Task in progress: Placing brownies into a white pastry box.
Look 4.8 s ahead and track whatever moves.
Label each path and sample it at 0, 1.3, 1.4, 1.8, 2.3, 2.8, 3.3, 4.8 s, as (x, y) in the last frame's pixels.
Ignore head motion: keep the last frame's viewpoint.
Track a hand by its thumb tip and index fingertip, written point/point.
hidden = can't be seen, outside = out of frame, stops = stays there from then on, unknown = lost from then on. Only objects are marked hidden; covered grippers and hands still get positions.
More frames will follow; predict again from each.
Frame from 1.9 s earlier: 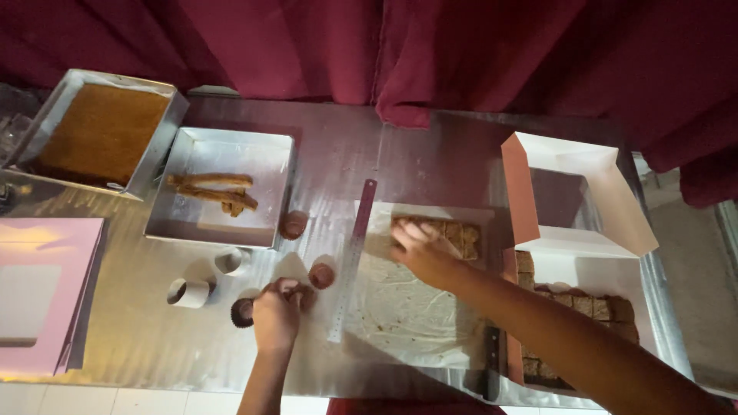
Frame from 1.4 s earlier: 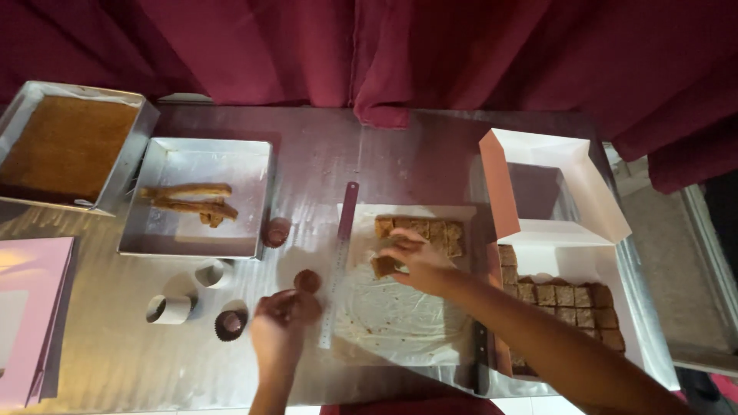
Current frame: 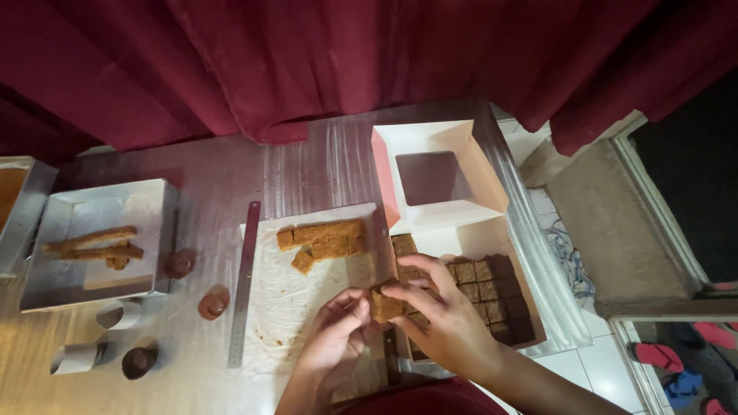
golden brownie square: (386, 303) (444, 243) (444, 240) (437, 247) (428, 259) stops
golden brownie square: (303, 262) (303, 262) (303, 262) (303, 262) (303, 262) (303, 262) (307, 258) (431, 288)
brown paper liner: (382, 316) (444, 249) (444, 244) (437, 252) hidden hidden hidden hidden
brown paper liner: (213, 304) (213, 304) (213, 304) (213, 304) (213, 304) (213, 304) (222, 303) (410, 288)
left hand: (361, 301)/(367, 296) (431, 244)/(434, 244) (425, 232)/(430, 235) (404, 276)/(387, 251) (403, 284)/(385, 255) (315, 288)/(309, 271) (216, 301)/(218, 298) (402, 272)/(404, 266)
right hand: (396, 322)/(387, 291) (445, 263)/(464, 204) (445, 258)/(461, 205) (434, 261)/(440, 235) (434, 266)/(427, 248) (425, 255)/(416, 234) (324, 262)/(299, 248) (433, 309)/(440, 275)

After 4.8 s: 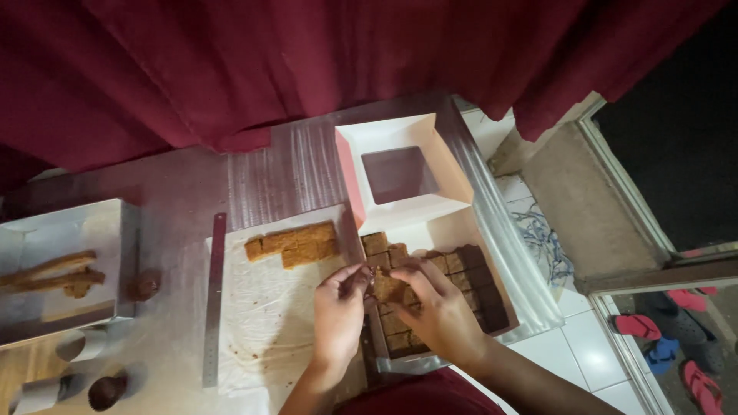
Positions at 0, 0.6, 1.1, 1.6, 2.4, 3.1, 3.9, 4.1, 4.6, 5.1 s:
golden brownie square: (387, 286) (411, 285) (418, 285) (429, 280) (428, 246) (418, 249) stops
golden brownie square: (293, 256) (293, 256) (293, 256) (293, 256) (293, 256) (293, 256) (303, 251) (303, 251) (290, 261) (347, 253)
brown paper liner: (375, 288) (401, 297) (411, 299) (425, 295) (428, 250) hidden hidden hidden hidden hidden
brown paper liner: (142, 287) (142, 287) (142, 287) (142, 287) (142, 287) (142, 287) (192, 274) (202, 269) (215, 255) (252, 265)
left hand: (365, 272)/(368, 266) (383, 273)/(389, 270) (400, 286)/(398, 282) (413, 278)/(422, 259) (364, 246)/(362, 243) (200, 316)/(189, 309) (168, 272)/(172, 284) (191, 275)/(185, 275) (223, 264)/(207, 242) (250, 268)/(245, 250)
right hand: (393, 307)/(395, 272) (417, 307)/(417, 274) (426, 302)/(423, 272) (421, 311)/(450, 233) (425, 263)/(427, 220) (429, 259)/(417, 244) (314, 266)/(294, 262) (316, 262)/(288, 253) (292, 283)/(284, 249) (340, 275)/(343, 232)

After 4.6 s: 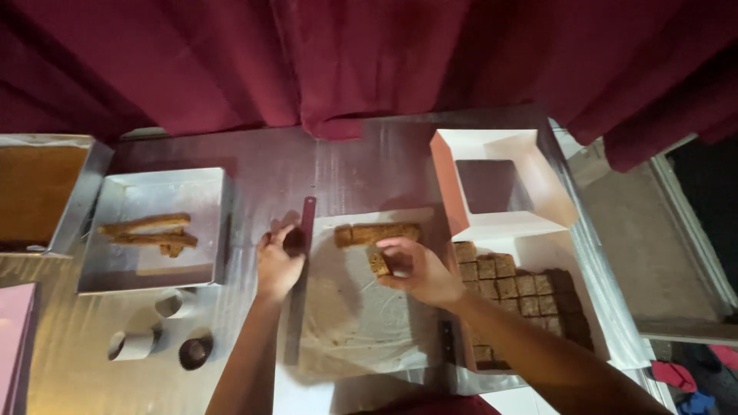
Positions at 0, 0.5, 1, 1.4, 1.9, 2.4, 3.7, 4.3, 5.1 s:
golden brownie square: (378, 261) (465, 266) (520, 293) (534, 311) (555, 314) (571, 319) (528, 270) stops
brown paper liner: (294, 241) (352, 261) (477, 309) (519, 317) (546, 325) (567, 333) (526, 274) hidden hidden
left hand: (299, 251)/(288, 227) (348, 263)/(346, 244) (476, 300)/(479, 290) (492, 293)/(503, 294) (513, 308)/(513, 299) (545, 314)/(551, 291) (418, 300)/(411, 291) (234, 355)/(228, 337) (205, 348)/(193, 342)
right hand: (383, 284)/(378, 248) (461, 289)/(462, 245) (516, 313)/(527, 267) (543, 332)/(558, 288) (567, 331)/(574, 296) (561, 353)/(585, 272) (525, 277)/(526, 254) (514, 283)/(489, 259) (409, 265)/(388, 252)

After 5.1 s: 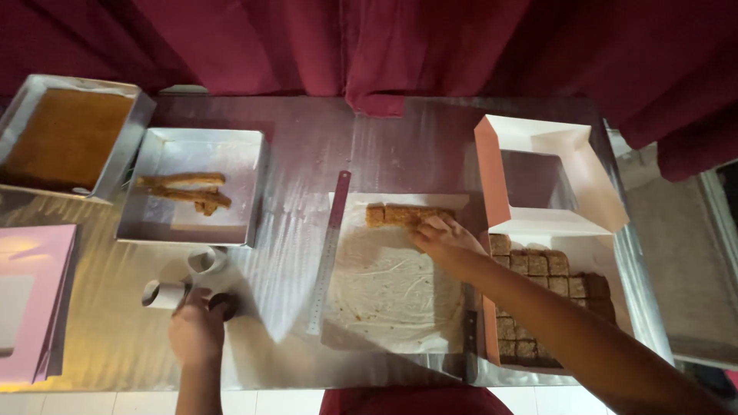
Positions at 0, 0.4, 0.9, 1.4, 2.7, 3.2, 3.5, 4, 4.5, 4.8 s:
golden brownie square: (420, 235) (419, 252) (494, 263) (582, 293) (611, 337) (602, 333) (628, 312) (584, 275) stops
brown paper liner: (223, 305) (235, 299) (354, 275) (525, 312) (601, 350) (594, 338) (615, 316) (576, 278) hidden hidden
left hand: (220, 302)/(209, 294) (214, 298)/(212, 283) (353, 284)/(343, 286) (527, 296)/(522, 287) (568, 326)/(562, 302) (566, 321)/(564, 300) (592, 296)/(592, 285) (468, 283)/(464, 278) (309, 305)/(301, 292) (225, 317)/(233, 303)
right hand: (430, 249)/(410, 233) (419, 267)/(413, 238) (502, 279)/(496, 248) (571, 311)/(598, 277) (608, 381)/(652, 300) (598, 357)/(634, 290) (611, 325)/(650, 254) (585, 271)/(575, 256) (590, 283)/(567, 250) (532, 280)/(510, 251)

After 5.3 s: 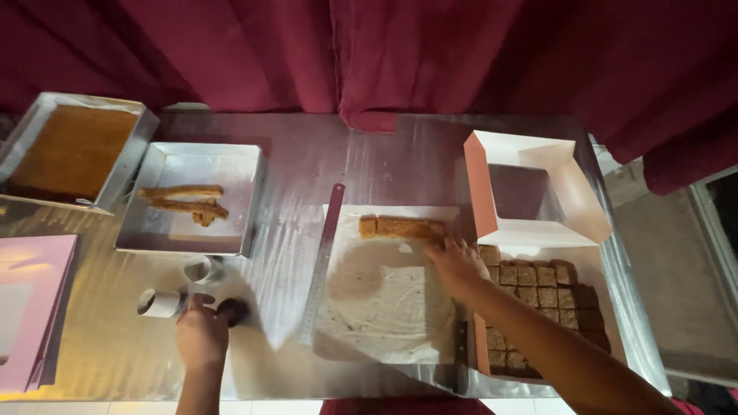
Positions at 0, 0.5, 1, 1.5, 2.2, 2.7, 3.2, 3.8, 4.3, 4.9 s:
golden brownie square: (435, 244) (438, 258) (450, 285) (528, 310) (566, 327) (597, 330) (617, 310) (625, 277) (615, 268) (594, 278)
brown paper liner: (232, 310) (229, 309) (379, 293) (500, 314) (552, 335) (589, 343) (614, 316) (627, 281) (616, 272) (594, 281)
left hand: (225, 310)/(213, 303) (217, 305)/(214, 300) (379, 293)/(379, 268) (495, 291)/(502, 297) (520, 318)/(518, 310) (573, 326)/(578, 303) (591, 298)/(598, 293) (611, 269)/(606, 265) (557, 279)/(576, 271) (546, 285)/(564, 289)
right hand: (447, 266)/(427, 245) (443, 274)/(431, 241) (447, 309)/(450, 273) (535, 332)/(556, 293) (577, 346)/(589, 318) (575, 357)/(656, 286) (592, 333)/(648, 270) (624, 312)/(656, 224) (608, 288)/(629, 226) (598, 282)/(585, 248)

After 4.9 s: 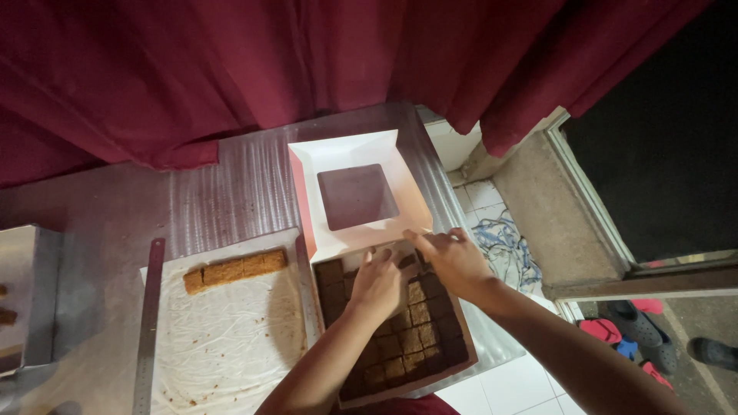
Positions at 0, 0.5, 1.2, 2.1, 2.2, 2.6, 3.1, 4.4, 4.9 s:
golden brownie square: (194, 281) (194, 281) (194, 281) (201, 274) (196, 277) (145, 307) (167, 344) (298, 342) (299, 348)
brown paper liner: hidden hidden hidden outside outside (38, 410) (186, 353) (289, 352) (290, 355)
left hand: (393, 274)/(413, 271) (404, 268)/(396, 239) (385, 293)/(387, 267) outside outside (36, 408)/(18, 413) (184, 341)/(205, 322) (284, 330)/(292, 325) (290, 342)/(301, 316)
right hand: (436, 256)/(409, 229) (447, 268)/(403, 236) (433, 262)/(405, 234) (199, 277)/(188, 260) (199, 293)/(185, 265) (140, 330)/(138, 287) (168, 360)/(173, 317) (288, 369)/(279, 307) (294, 373)/(277, 299)

